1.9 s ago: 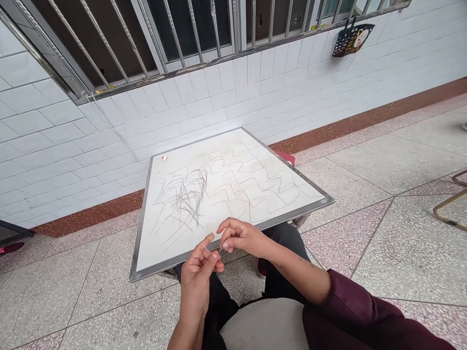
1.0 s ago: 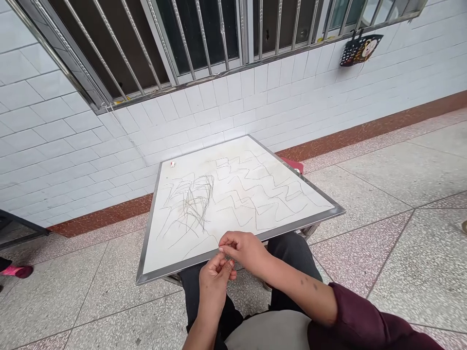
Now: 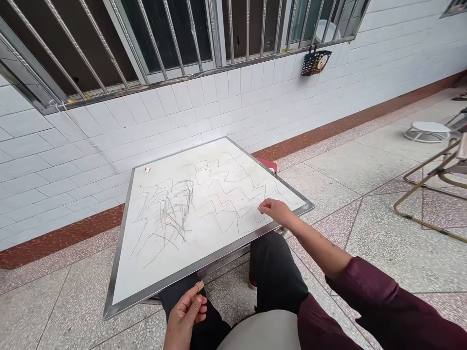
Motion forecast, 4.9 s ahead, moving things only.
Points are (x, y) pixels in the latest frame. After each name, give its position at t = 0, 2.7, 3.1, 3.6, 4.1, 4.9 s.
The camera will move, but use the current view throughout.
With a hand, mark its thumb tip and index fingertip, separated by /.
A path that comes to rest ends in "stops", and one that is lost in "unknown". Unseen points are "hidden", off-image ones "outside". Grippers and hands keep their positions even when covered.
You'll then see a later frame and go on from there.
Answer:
thin bent wire: hidden hidden (131, 257) (135, 252) (141, 258) (189, 255)
left hand: (202, 295)/(201, 284) (195, 325)/(197, 313) (127, 271)/(122, 262) (133, 253)/(127, 249) (129, 261)/(120, 249) (192, 295)/(187, 269)

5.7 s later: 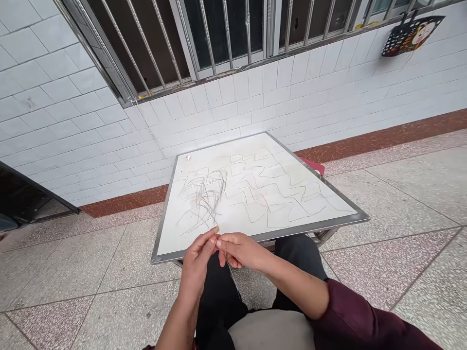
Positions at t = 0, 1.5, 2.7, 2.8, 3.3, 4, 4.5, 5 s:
left hand: (214, 238)/(216, 229) (212, 235)/(211, 226) (214, 237)/(215, 228) (215, 237)/(216, 229) (214, 237)/(213, 226) (219, 239)/(216, 227) (224, 243)/(218, 226) (225, 248)/(217, 229)
right hand: (213, 240)/(216, 257) (216, 257)/(218, 262) (229, 251)/(222, 257) (229, 250)/(223, 258) (227, 245)/(223, 250) (224, 240)/(223, 241) (228, 235)/(228, 238) (234, 230)/(228, 238)

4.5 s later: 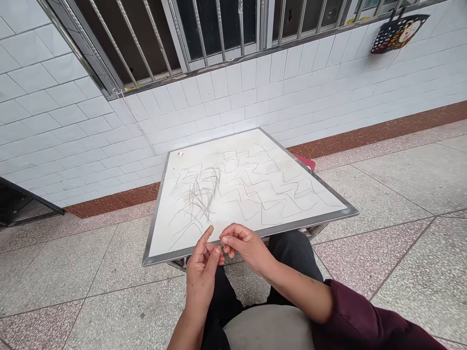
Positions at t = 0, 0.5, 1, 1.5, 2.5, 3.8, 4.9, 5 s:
thin bent wire: (220, 244) (220, 248) (221, 252) (216, 257) (217, 249) (233, 246) (247, 231) (247, 230)
left hand: (218, 246)/(211, 227) (218, 250)/(211, 230) (217, 256)/(210, 236) (219, 256)/(214, 240) (234, 260)/(236, 258) (233, 244)/(225, 230) (243, 225)/(238, 225) (243, 224)/(238, 225)
right hand: (222, 237)/(222, 239) (229, 231)/(222, 239) (234, 229)/(226, 240) (220, 256)/(214, 254) (216, 242)/(211, 245) (239, 240)/(236, 244) (252, 225)/(254, 228) (253, 226)/(253, 228)

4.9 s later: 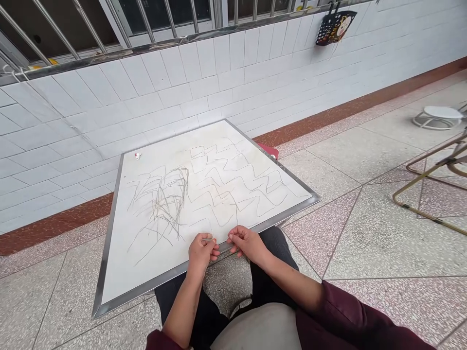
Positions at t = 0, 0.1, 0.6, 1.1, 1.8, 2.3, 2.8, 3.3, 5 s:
thin bent wire: (223, 242) (223, 242) (217, 240) (209, 231) (211, 227) stops
thin bent wire: hidden hidden hidden hidden hidden hidden (204, 174) (204, 174) (219, 170)
left hand: (218, 237)/(213, 237) (217, 236)/(213, 237) (208, 242)/(209, 239) (173, 247)/(179, 235) (129, 246)/(129, 234) (131, 243)/(130, 231) (129, 242)/(127, 231) (118, 246)/(116, 237) (115, 242)/(110, 236)
right hand: (228, 236)/(230, 238) (228, 236)/(229, 238) (230, 236)/(230, 239) (230, 230)/(231, 229) (242, 266)/(238, 267) (242, 270)/(239, 274) (234, 276)/(233, 279) (234, 279)/(233, 281) (221, 165)/(222, 169)

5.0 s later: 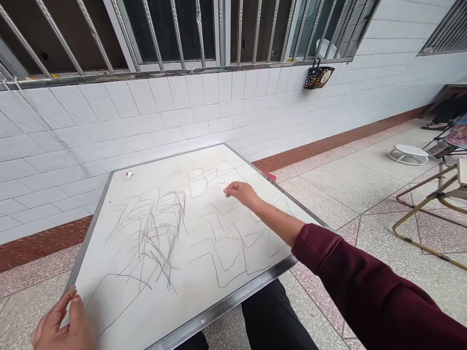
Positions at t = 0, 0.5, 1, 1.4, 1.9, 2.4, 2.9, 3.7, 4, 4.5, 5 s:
thin bent wire: (224, 197) (238, 304) (264, 345) (258, 334) (261, 348) outside outside (247, 345) (244, 346) (247, 345) outside
left hand: (78, 298)/(72, 285) (192, 257)/(193, 236) (229, 300)/(239, 276) (237, 319)/(242, 293) (240, 337)/(244, 311) (222, 336)/(223, 305) (220, 343)/(213, 308) (215, 346)/(213, 317) (224, 349)/(223, 317) (209, 342)/(214, 310) outside/(241, 326)
right hand: (226, 192)/(227, 196) (236, 295)/(234, 298) (262, 336)/(254, 342) outside/(268, 347) outside outside outside outside/(260, 349) outside outside outside

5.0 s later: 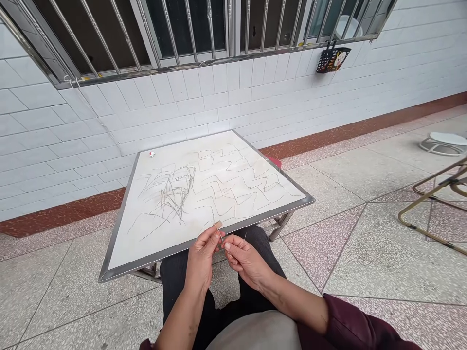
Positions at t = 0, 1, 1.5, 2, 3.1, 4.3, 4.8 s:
thin bent wire: (222, 239) (221, 242) (223, 232) (219, 235) (228, 241) (210, 168) (210, 170)
left hand: (219, 233)/(220, 226) (221, 237)/(221, 230) (207, 231)/(210, 224) (201, 232)/(207, 227) (213, 242)/(221, 251) unknown
right hand: (225, 244)/(226, 248) (220, 253)/(223, 254) (229, 241)/(229, 243) (244, 222)/(231, 227) (224, 237)/(213, 241) (213, 168)/(212, 171) (213, 170)/(211, 172)

